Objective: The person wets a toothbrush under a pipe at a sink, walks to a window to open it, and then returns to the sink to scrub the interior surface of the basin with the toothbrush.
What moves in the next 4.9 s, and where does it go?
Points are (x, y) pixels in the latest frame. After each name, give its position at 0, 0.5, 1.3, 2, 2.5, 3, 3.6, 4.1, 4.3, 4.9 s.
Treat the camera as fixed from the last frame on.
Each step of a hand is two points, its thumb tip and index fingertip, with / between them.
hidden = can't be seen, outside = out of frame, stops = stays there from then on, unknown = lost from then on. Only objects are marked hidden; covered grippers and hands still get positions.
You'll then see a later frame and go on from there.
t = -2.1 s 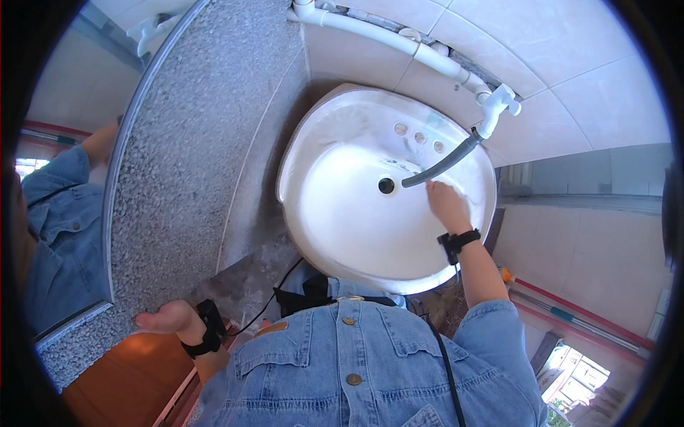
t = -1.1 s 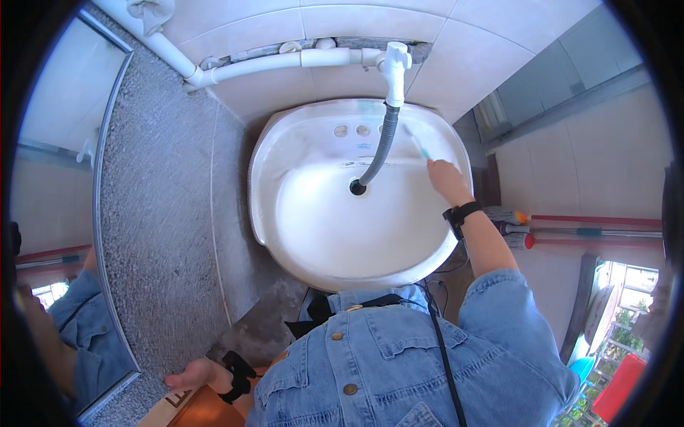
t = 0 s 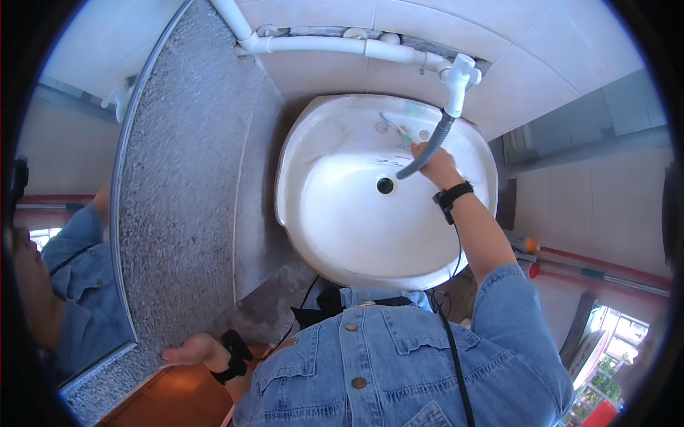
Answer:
white and teal toothbrush: (404, 133) (411, 156) (431, 153) (424, 159) (425, 161) (407, 164) (387, 155) (382, 136) (386, 151) (452, 153)
right hand: (411, 152)/(419, 162) (429, 166)/(437, 176) (436, 169)/(444, 179) (442, 167)/(453, 169) (440, 163)/(452, 165) (419, 171)/(430, 171) (397, 160)/(403, 163) (390, 147)/(396, 155) (400, 157)/(409, 163) (452, 166)/(459, 177)

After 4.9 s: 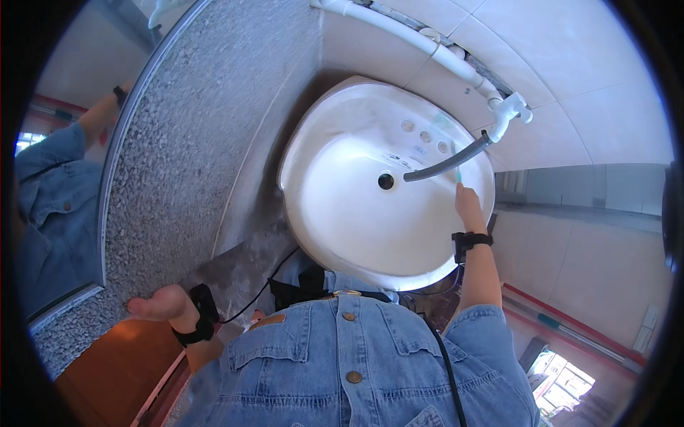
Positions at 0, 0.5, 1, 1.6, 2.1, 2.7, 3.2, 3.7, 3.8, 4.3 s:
white and teal toothbrush: (457, 171) (421, 159) (433, 158) (430, 155) (439, 165) (450, 171) (423, 143) (446, 162) (429, 149) (463, 198)
left hand: (129, 305)/(93, 292) (129, 310)/(91, 294) (125, 308)/(93, 288) (127, 310)/(89, 296) (129, 307)/(91, 298) (125, 309)/(97, 285) (125, 311)/(98, 285) (124, 308)/(94, 294) (124, 302)/(92, 299) (122, 294)/(96, 306)
right hand: (455, 183)/(456, 195) (436, 174)/(439, 185) (435, 172)/(438, 181) (427, 171)/(427, 177) (439, 181)/(440, 190) (450, 184)/(452, 194) (434, 159)/(439, 169) (453, 177)/(455, 180) (438, 170)/(438, 173) (458, 214)/(457, 215)

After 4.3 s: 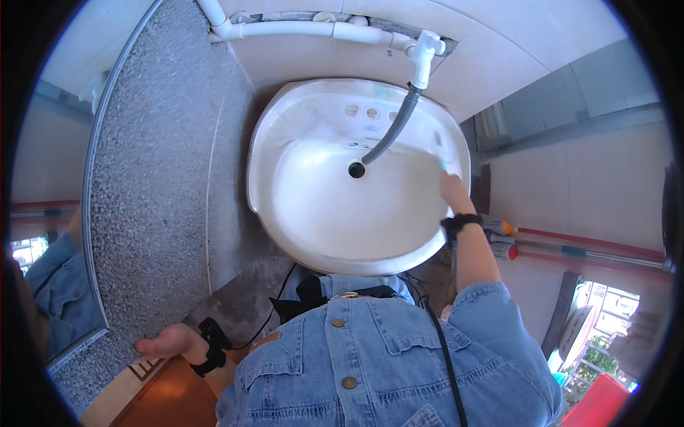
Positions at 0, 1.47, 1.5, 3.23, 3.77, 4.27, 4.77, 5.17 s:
white and teal toothbrush: (441, 159) (413, 153) (426, 153) (342, 144) (355, 173) (340, 197) (391, 191) (394, 139)
left hand: (139, 343)/(121, 359) (138, 336)/(110, 350) (139, 334)/(111, 350) (142, 351)/(113, 359) (144, 354)/(112, 348) (142, 353)/(110, 344) (144, 355)/(113, 345) (145, 354)/(115, 351)
right hand: (441, 177)/(441, 178) (412, 173)/(415, 175) (421, 175)/(424, 175) (350, 164)/(353, 162) (360, 184)/(367, 194) (354, 197)/(363, 202) (401, 193)/(410, 199) (404, 149)/(410, 158)

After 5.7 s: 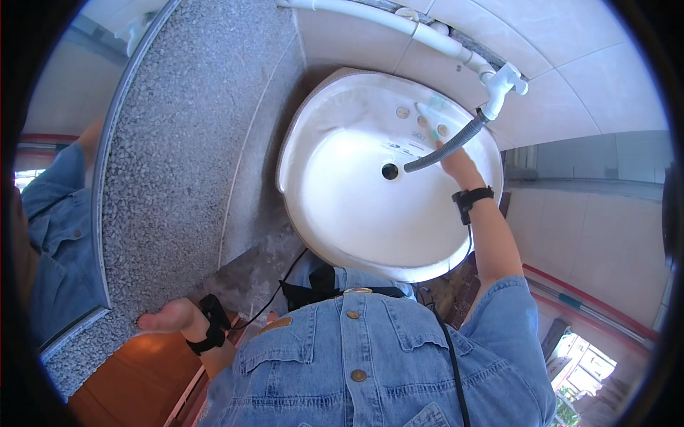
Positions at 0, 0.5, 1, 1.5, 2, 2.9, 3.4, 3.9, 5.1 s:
white and teal toothbrush: (432, 129) (415, 165) (402, 171) (423, 159) (438, 156) (422, 174) (443, 155) (432, 139) (441, 141)
left hand: (141, 324)/(108, 316) (142, 328)/(107, 314) (141, 330)/(105, 309) (141, 330)/(103, 305) (140, 327)/(107, 306) (139, 332)/(108, 299) (140, 329)/(106, 309) (140, 326)/(108, 306) (145, 326)/(107, 312)
right hand: (437, 149)/(441, 152) (423, 178)/(432, 185) (413, 179)/(421, 186) (437, 172)/(447, 178) (450, 167)/(461, 175) (430, 181)/(438, 191) (447, 168)/(453, 178) (434, 149)/(438, 152) (449, 158)/(454, 166)

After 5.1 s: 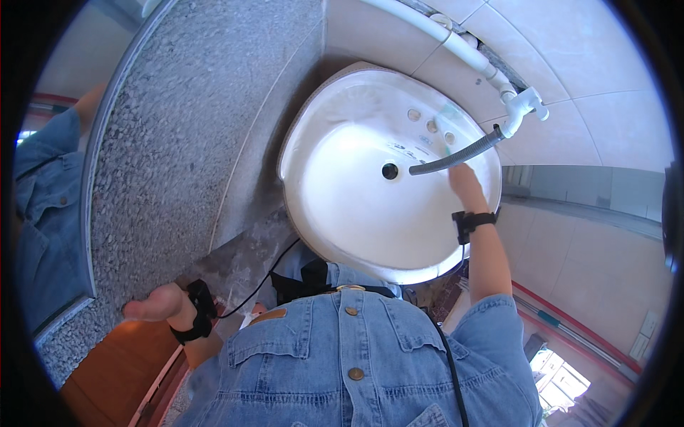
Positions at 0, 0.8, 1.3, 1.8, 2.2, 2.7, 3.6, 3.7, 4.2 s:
white and teal toothbrush: (444, 147) (414, 130) (478, 178) (439, 155) (434, 152) (428, 129) (449, 154) (452, 154) (464, 172)
left hand: (127, 313)/(86, 294) (123, 313)/(93, 292) (122, 305)/(86, 300) (121, 301)/(84, 305) (120, 299)/(85, 302) (119, 296)/(91, 295) (121, 301)/(90, 298) stops
right hand: (450, 165)/(452, 174) (424, 148)/(431, 155) (472, 196)/(472, 196) (443, 173)/(443, 179) (441, 167)/(440, 177) (427, 147)/(430, 155) (454, 167)/(454, 181) (452, 168)/(452, 183) (470, 186)/(470, 193)

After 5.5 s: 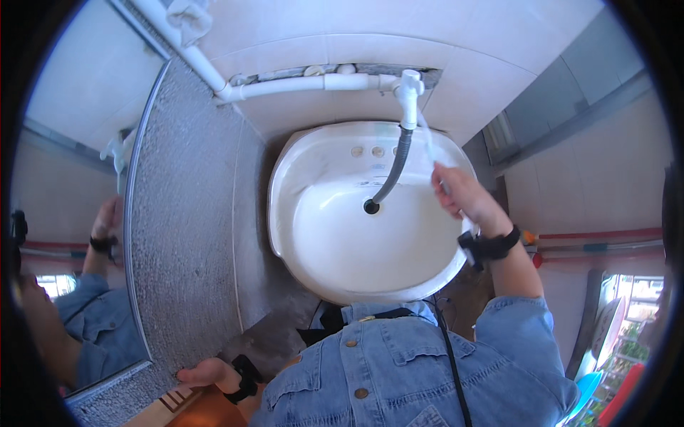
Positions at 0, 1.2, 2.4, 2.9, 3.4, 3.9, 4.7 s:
white and teal toothbrush: (431, 152) (423, 128) (451, 87) (450, 125) (435, 147) (433, 147) (422, 126)
right hand: (440, 162)/(443, 189) (424, 150)/(415, 168) (475, 109)/(477, 119) (471, 147)/(472, 157) (460, 159)/(469, 167) (460, 158)/(472, 166) (455, 140)/(469, 150)

